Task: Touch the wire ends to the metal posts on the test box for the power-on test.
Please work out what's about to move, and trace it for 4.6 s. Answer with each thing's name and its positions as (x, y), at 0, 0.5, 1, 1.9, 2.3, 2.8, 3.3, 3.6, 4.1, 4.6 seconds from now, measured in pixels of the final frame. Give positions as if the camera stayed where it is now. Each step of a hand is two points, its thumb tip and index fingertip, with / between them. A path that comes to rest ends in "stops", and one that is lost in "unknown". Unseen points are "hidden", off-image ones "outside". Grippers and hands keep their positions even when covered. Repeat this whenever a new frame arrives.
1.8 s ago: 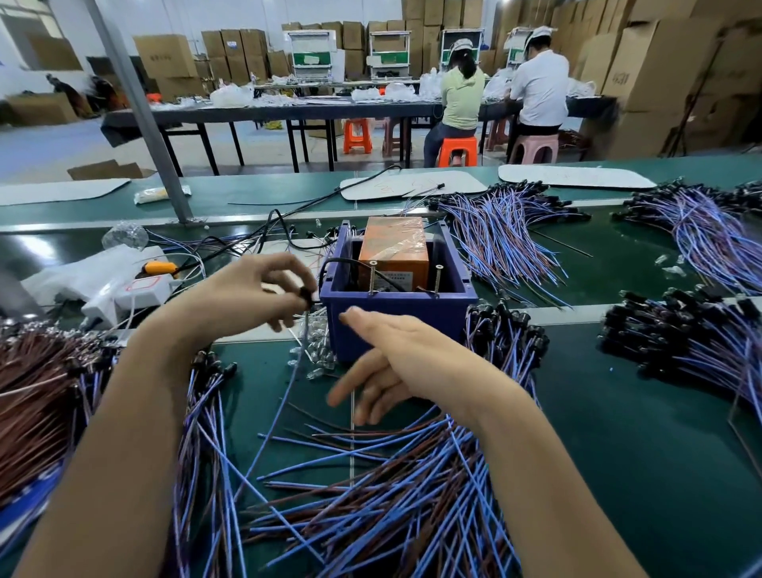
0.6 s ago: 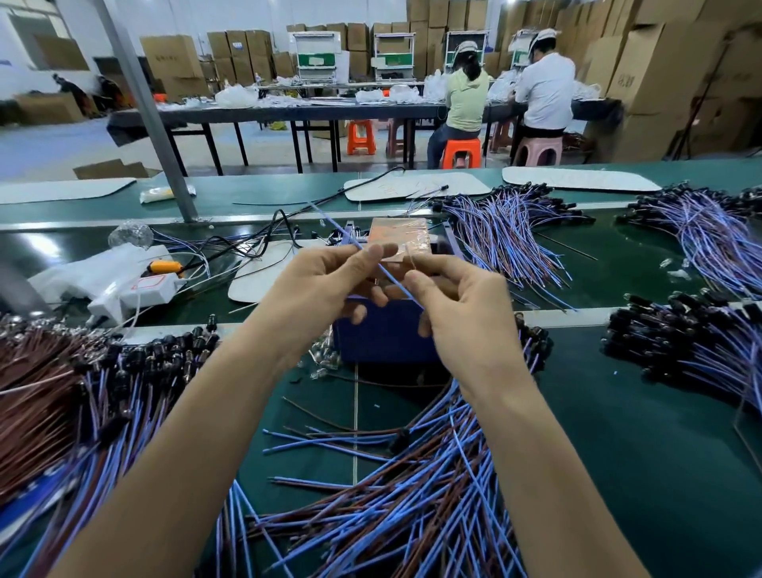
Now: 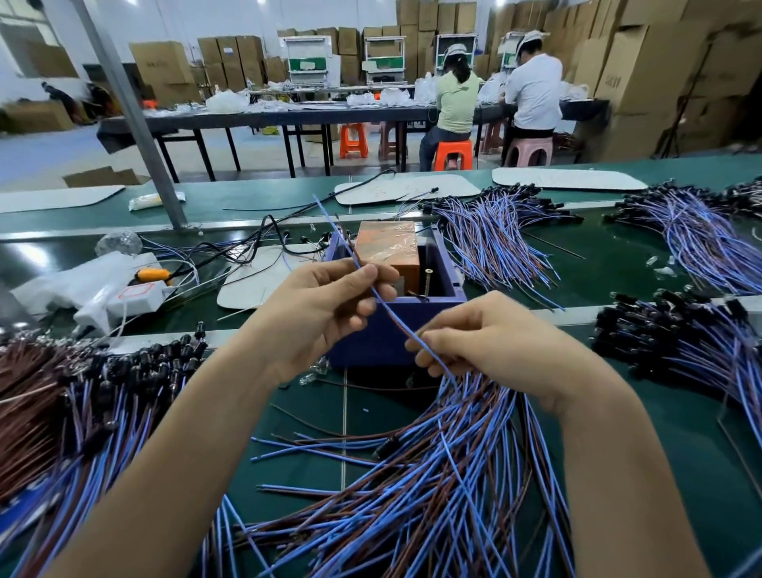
blue and brown wire lead with black lamp socket: (419, 342) (442, 400) (441, 407) (379, 401) (385, 397) (375, 412) (366, 427) (366, 427) (343, 462) (348, 457)
left hand: (378, 274)/(399, 282) (436, 340)/(457, 342) (428, 344)/(451, 346) (324, 281)/(346, 284) (331, 287)/(344, 301) (341, 312)/(346, 328) (339, 318)/(340, 336) (339, 316)/(344, 335) (339, 317)/(351, 338) (361, 326)/(377, 345)
right hand: (426, 336)/(403, 348) (418, 295)/(415, 303) (429, 286)/(427, 288) (445, 305)/(435, 299) (451, 305)/(437, 298) (449, 303)/(435, 294) (448, 305)/(434, 297) (449, 306)/(434, 297) (462, 302)/(433, 295) (427, 289)/(423, 290)

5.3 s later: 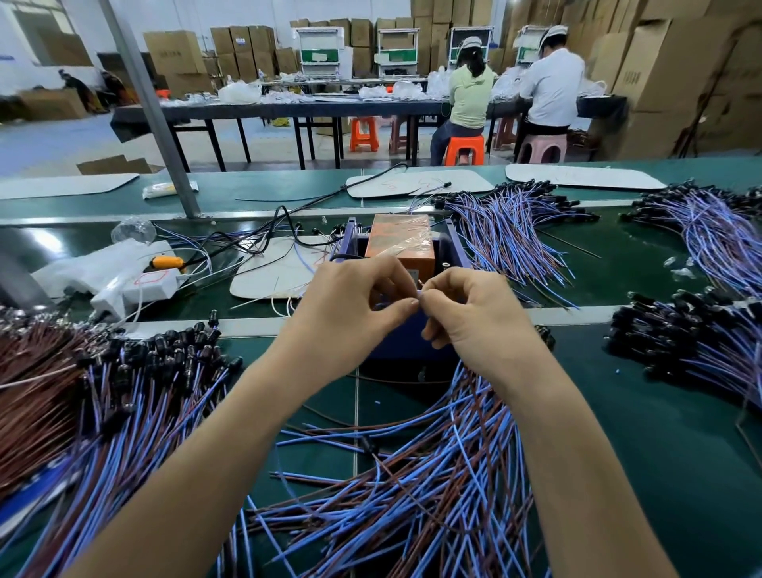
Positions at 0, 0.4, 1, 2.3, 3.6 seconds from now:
left hand: (419, 305)/(418, 301) (418, 303)/(421, 299) (423, 305)/(427, 302) (365, 276)/(369, 278) (365, 276)/(369, 277)
right hand: (416, 291)/(416, 304) (419, 293)/(419, 302) (423, 296)/(422, 308) (494, 304)/(467, 300) (478, 299)/(454, 282)

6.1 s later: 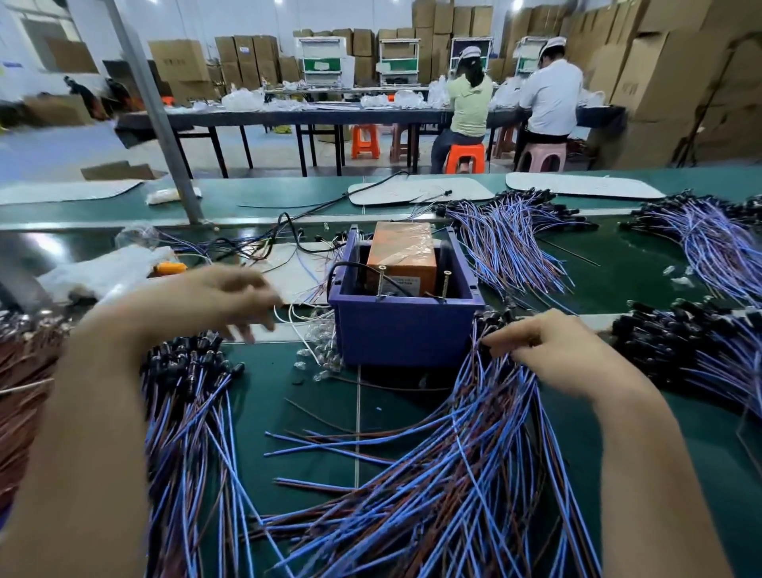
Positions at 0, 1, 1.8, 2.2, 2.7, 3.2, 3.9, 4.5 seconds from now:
blue and brown wire lead with black lamp socket: hidden (352, 366) (532, 286) (459, 390) (473, 387) (375, 421) (380, 425) (375, 428)
left hand: (269, 307)/(275, 313) (367, 286)/(360, 278) (419, 293)/(432, 280) (418, 274)/(429, 270) (426, 295)/(430, 307) (365, 277)/(378, 296) (365, 294)/(368, 311) (370, 294)/(373, 313)
right hand: (525, 350)/(477, 342) (431, 251)/(373, 281) (550, 220)/(492, 256) (416, 277)/(406, 332) (443, 299)/(442, 288) (475, 303)/(460, 300) (493, 304)/(458, 300) (493, 304)/(465, 298)

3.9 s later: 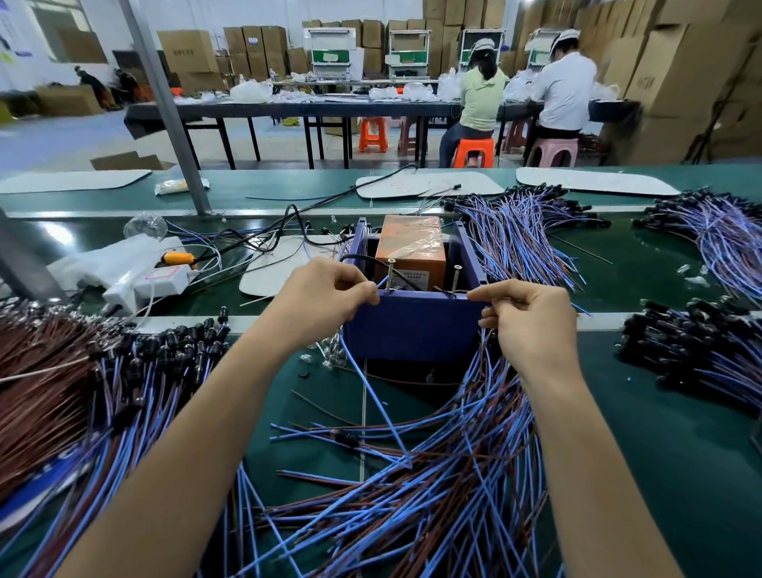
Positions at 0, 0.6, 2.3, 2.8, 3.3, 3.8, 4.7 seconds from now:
blue and brown wire lead with black lamp socket: hidden hidden hidden hidden hidden (285, 332) (428, 307)
left hand: (373, 287)/(376, 304) (379, 287)/(381, 306) (257, 339)/(248, 345) (238, 363)/(244, 364) (245, 348)/(256, 343) (308, 226)/(318, 215) (324, 192)/(355, 186)
right hand: (503, 300)/(468, 294) (504, 299)/(476, 293) (519, 367)/(501, 346) (481, 354)/(470, 342) (466, 355)/(455, 344) (405, 288)/(371, 302) (514, 287)/(531, 346)

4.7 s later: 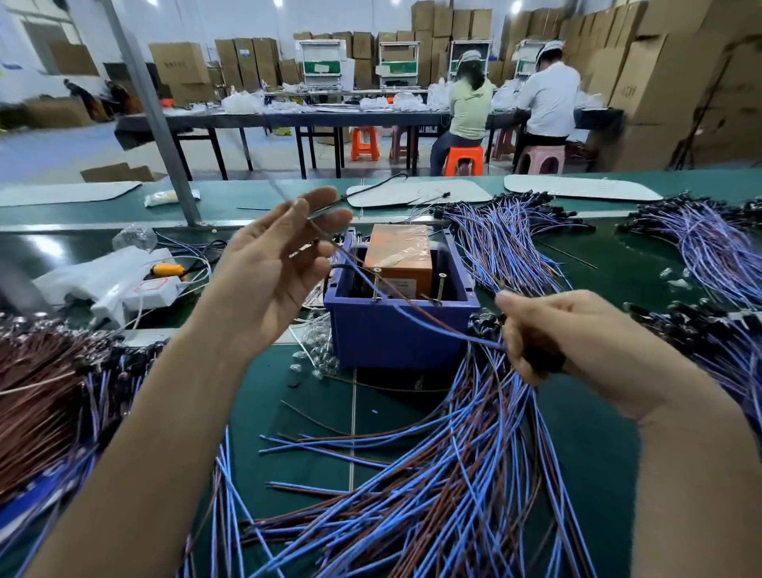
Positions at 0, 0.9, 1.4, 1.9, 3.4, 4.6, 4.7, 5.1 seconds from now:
blue and brown wire lead with black lamp socket: (411, 316) (400, 457) (416, 464) (412, 458) (406, 476) hidden hidden hidden
left hand: (307, 205)/(338, 199) (440, 326)/(461, 347) (413, 297)/(436, 324) (357, 305)/(365, 339) (375, 312)/(384, 346) unknown
right hand: (492, 295)/(511, 353) (427, 305)/(417, 310) (480, 300)/(463, 292) (463, 299)/(451, 307) (447, 296)/(438, 308) (529, 348)/(476, 357) (528, 350)/(466, 353) (467, 354)/(427, 352)

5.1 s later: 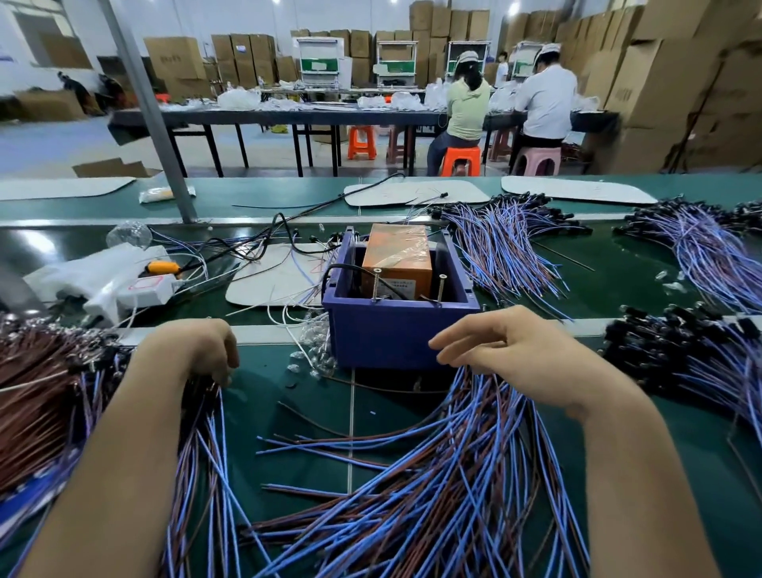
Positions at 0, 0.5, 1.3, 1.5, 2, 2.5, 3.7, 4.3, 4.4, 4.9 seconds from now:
blue and brown wire lead with black lamp socket: hidden hidden (279, 398) (328, 402) (430, 327) (421, 352) (448, 383) (433, 403) (432, 405) (412, 414)
left hand: (225, 384)/(235, 370) (231, 391)/(248, 376) (334, 288)/(332, 289) (358, 237)/(363, 235) (406, 325)/(370, 367) (330, 361)/(304, 378) (428, 304)/(444, 308) (394, 272)/(424, 267) (387, 269)/(419, 263) (368, 300)/(373, 323)
right hand: (467, 356)/(428, 354) (446, 360)/(405, 360) (372, 319)/(344, 344) (386, 275)/(324, 331) (490, 261)/(483, 266) (567, 256)/(659, 219) (405, 282)/(388, 284) (456, 270)/(438, 263) (459, 274)/(441, 269) (467, 311)/(459, 306)

